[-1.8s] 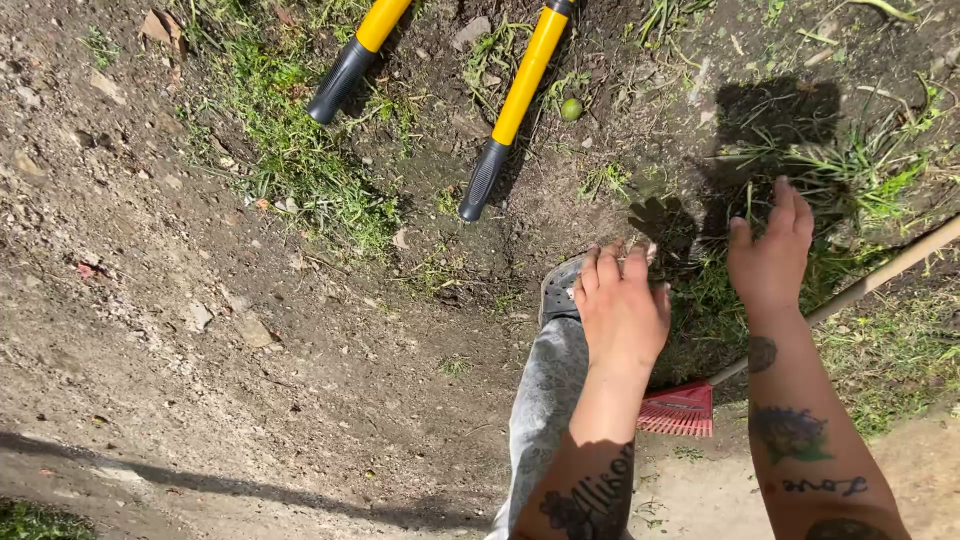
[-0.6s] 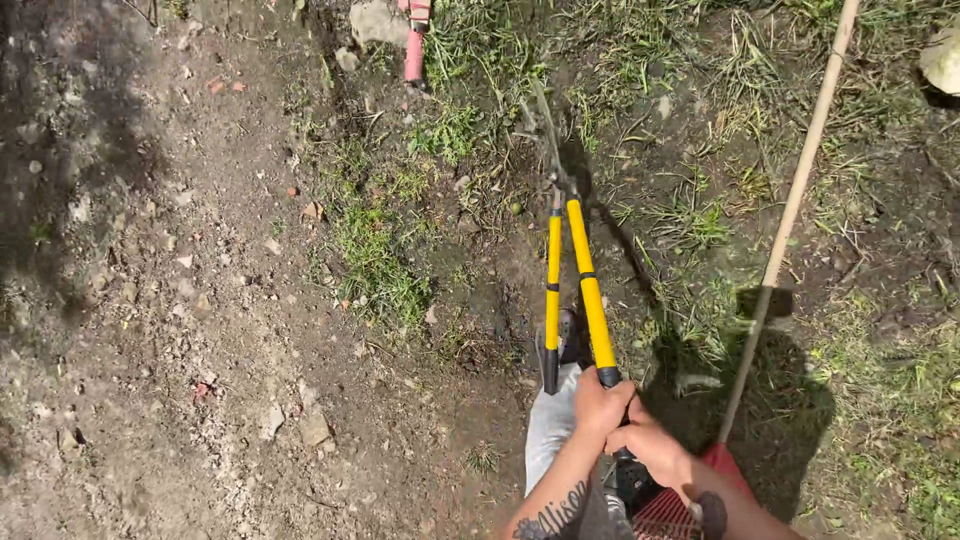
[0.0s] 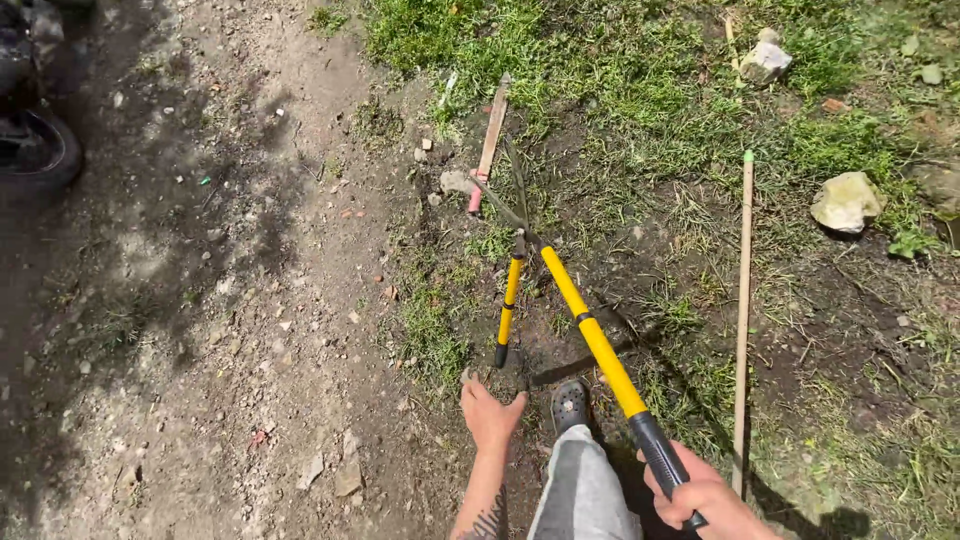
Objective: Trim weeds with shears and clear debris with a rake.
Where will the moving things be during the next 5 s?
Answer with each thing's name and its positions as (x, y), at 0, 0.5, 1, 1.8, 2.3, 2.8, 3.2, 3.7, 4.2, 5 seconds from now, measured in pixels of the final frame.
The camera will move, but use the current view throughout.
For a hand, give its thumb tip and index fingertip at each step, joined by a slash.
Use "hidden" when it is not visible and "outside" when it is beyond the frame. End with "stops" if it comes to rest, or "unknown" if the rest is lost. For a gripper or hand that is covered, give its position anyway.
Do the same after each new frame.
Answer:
yellow-handled hedge shears: (540, 252) (584, 207) (594, 228) (720, 324) (707, 363) (684, 337) (774, 298) (801, 275) (795, 274) (785, 266)
red rake with wooden handle: (742, 345) (742, 345) (742, 345) (742, 345) (742, 345) (742, 345) (742, 345) (742, 345) (759, 271) (681, 253)
left hand: (526, 398)/(477, 374) (515, 368)/(469, 340) (613, 280)/(596, 284) (598, 429)/(571, 418) (615, 453)/(596, 442) (617, 426)/(596, 410) (710, 396)/(687, 377) (732, 353)/(723, 357) (728, 262)/(708, 265) (641, 251)/(636, 262)

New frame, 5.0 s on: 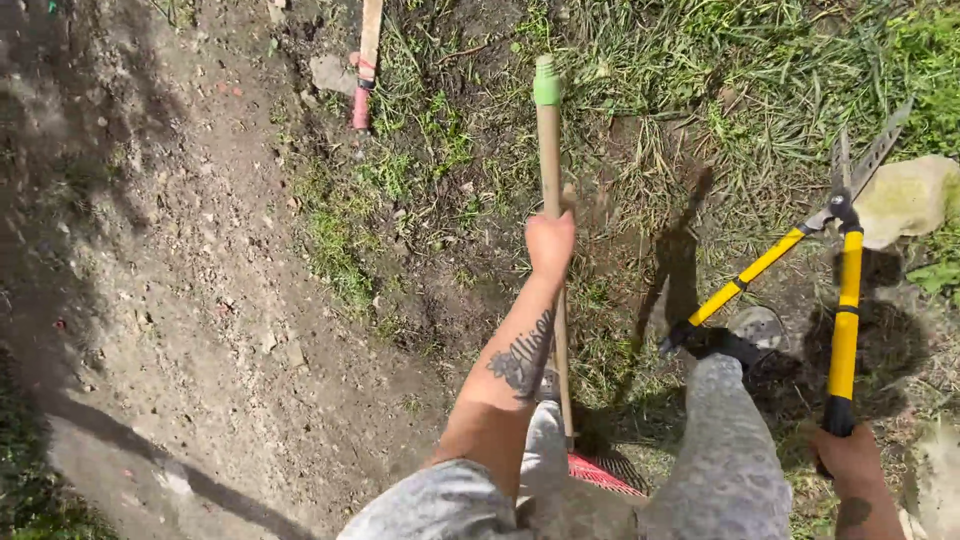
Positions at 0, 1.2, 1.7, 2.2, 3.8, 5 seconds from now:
yellow-handled hedge shears: (843, 219) (721, 216) (717, 234) (735, 231) (743, 327) (642, 178)
red rake with wooden handle: (561, 322) hidden hidden hidden (475, 216) (475, 216)
right hand: (799, 420)/(829, 434) (689, 334)/(700, 341) (689, 313)/(698, 323) (686, 330)/(698, 339) outside (719, 381)/(724, 379)

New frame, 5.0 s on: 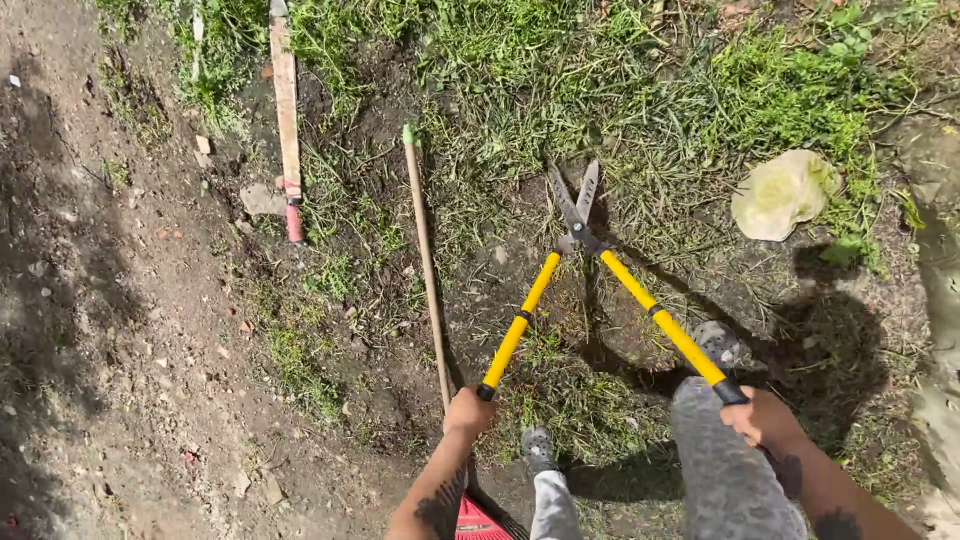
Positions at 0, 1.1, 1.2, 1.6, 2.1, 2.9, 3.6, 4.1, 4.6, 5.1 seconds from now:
yellow-handled hedge shears: (581, 240) (553, 217) (552, 233) (567, 226) (569, 166) (584, 181) (571, 161) (569, 244) (555, 212) (604, 307)
left hand: (494, 403)/(486, 397) (550, 394)/(540, 391) (541, 413)/(530, 415) (486, 379)/(481, 377) (485, 318)/(475, 320) (565, 364)/(556, 362) (576, 343)/(569, 342) (575, 446)/(569, 442) (503, 440)/(494, 436) (457, 492)/(452, 475)
right hand: (722, 415)/(726, 410) (632, 393)/(638, 383) (629, 413)/(640, 398) (710, 373)/(721, 361) (728, 292)/(734, 281) (661, 349)/(668, 344) (648, 319)/(658, 312) (659, 430)/(671, 423) (692, 404)/(708, 383) (851, 480)/(851, 453)

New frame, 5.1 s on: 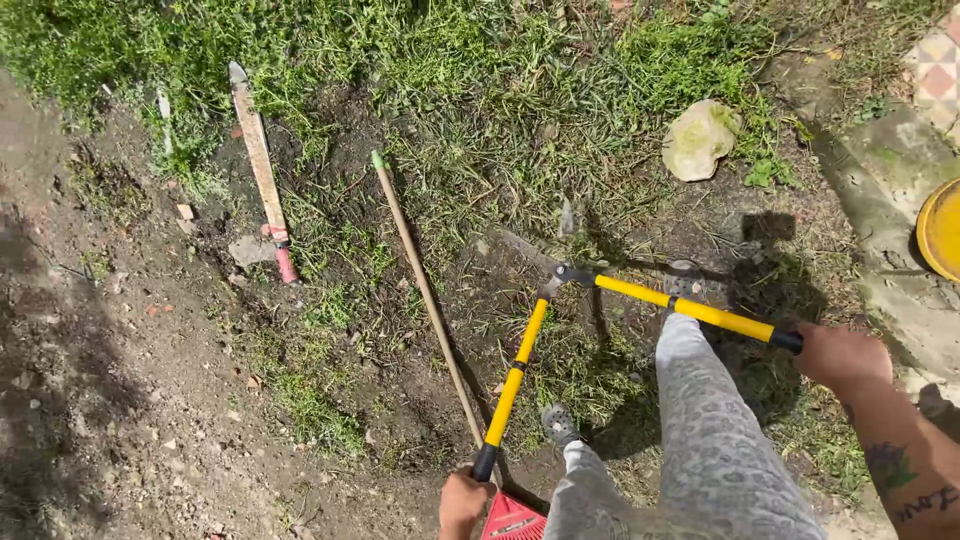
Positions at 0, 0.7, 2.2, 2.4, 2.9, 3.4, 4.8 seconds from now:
yellow-handled hedge shears: (567, 279) (585, 238) (451, 149) (426, 143) (403, 112) (409, 132) (422, 135)
left hand: (488, 489)/(478, 477) (543, 480)/(525, 472) (408, 308)/(393, 306) (399, 299)/(387, 298) (405, 280)/(396, 275) (510, 255)/(498, 256) (495, 276)/(485, 272)
right hand: (801, 354)/(795, 334) (836, 313)/(828, 285) (647, 104)/(643, 104) (612, 108)/(613, 102) (597, 123)/(606, 111) (538, 194)/(544, 190) (569, 189)/(575, 197)

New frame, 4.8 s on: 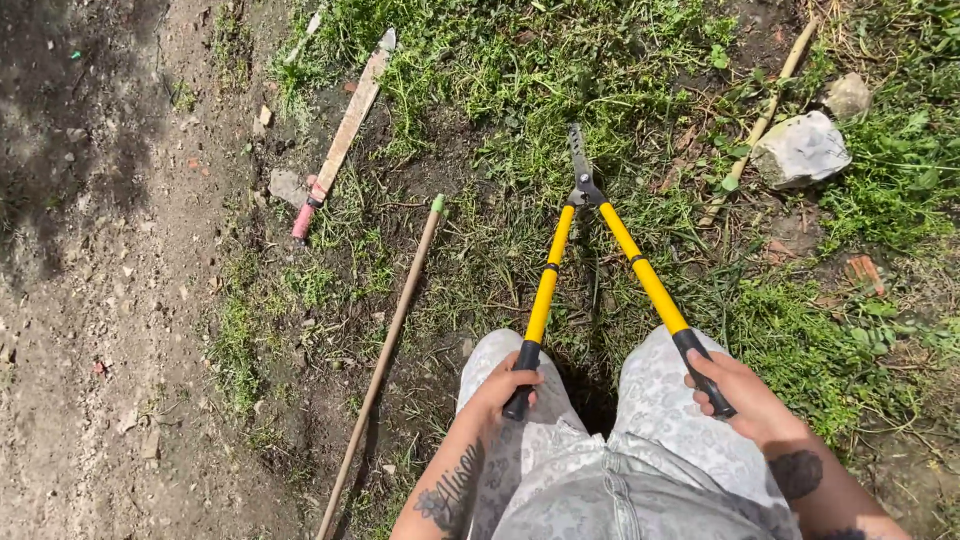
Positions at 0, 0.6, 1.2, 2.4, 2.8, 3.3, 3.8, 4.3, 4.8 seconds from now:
yellow-handled hedge shears: (585, 193) (581, 189) (569, 214) (564, 200) (570, 186) (544, 179) (549, 145) (536, 136) (546, 104)
left hand: (541, 376)/(534, 363) (550, 381)/(543, 364) (527, 401)/(521, 390) (538, 385)/(530, 368) (492, 366)/(488, 358) (483, 357)/(480, 343) (528, 320)/(515, 311) (462, 312)/(456, 289) (469, 261)/(456, 242)
right hand: (689, 359)/(688, 370) (713, 350)/(717, 360) (706, 365)/(701, 369) (652, 372)/(658, 367) (712, 351)/(721, 315) (686, 342)/(696, 305) (620, 314)/(621, 306) (670, 289)/(670, 261) (676, 243)/(680, 216)

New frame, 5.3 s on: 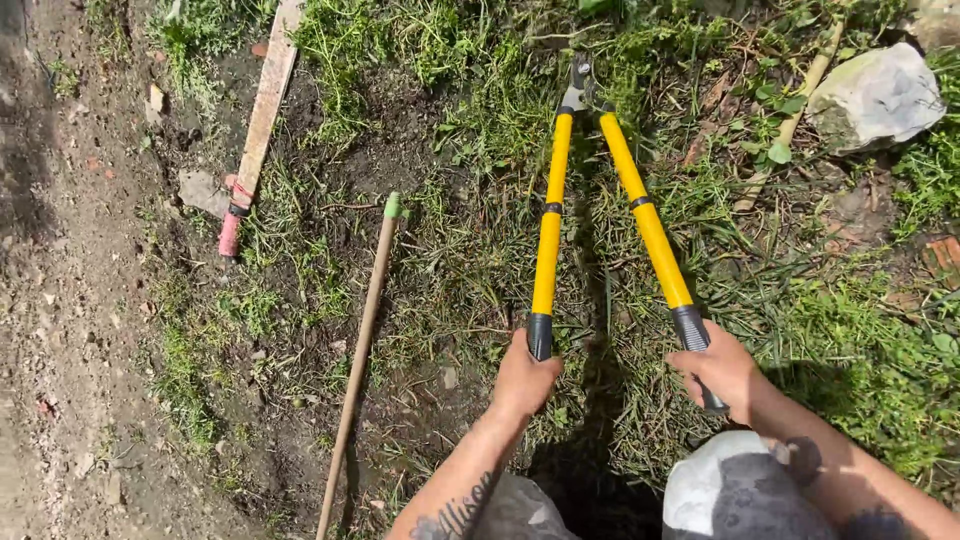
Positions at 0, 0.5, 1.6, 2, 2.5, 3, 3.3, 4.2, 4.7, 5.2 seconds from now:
yellow-handled hedge shears: (585, 96) (695, 144) (728, 102) (715, 200) (670, 33) (687, 30) (647, 120) outside outside outside
left hand: (554, 351)/(538, 337) (537, 423)/(533, 395) (662, 404)/(637, 379) (545, 465)/(539, 421) (540, 301)/(525, 277) (593, 325)/(571, 304) (562, 413)/(546, 388) outside outside outside
right hand: (667, 361)/(684, 346) (825, 472)/(836, 443) (788, 413)/(814, 387) (885, 521)/(900, 473) (757, 320)/(772, 285) (727, 345)/(752, 317) (722, 443)/(749, 410) outside outside outside

